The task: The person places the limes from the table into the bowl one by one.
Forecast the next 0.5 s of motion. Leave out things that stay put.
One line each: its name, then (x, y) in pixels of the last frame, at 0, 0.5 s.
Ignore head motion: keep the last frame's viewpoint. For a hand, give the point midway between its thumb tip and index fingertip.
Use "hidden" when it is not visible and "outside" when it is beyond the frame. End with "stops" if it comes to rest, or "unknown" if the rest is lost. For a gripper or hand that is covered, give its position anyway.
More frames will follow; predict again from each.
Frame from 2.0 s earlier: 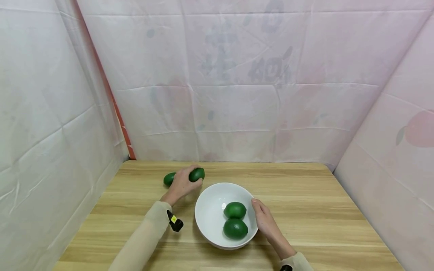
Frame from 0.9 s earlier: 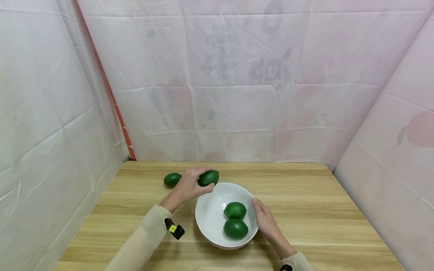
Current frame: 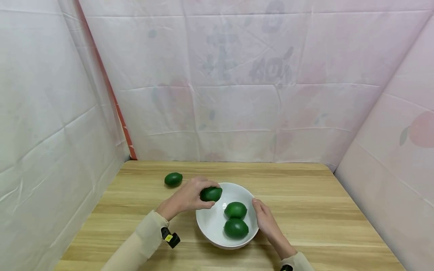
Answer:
green lime: (211, 194) (213, 205)
left hand: (224, 198) (225, 211)

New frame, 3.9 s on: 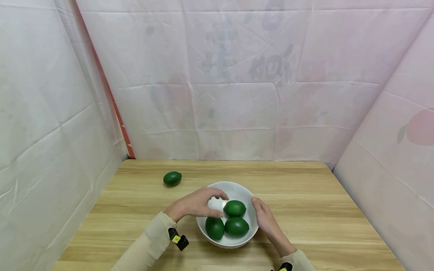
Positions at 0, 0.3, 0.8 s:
left hand: (232, 211) (233, 207) (229, 194)

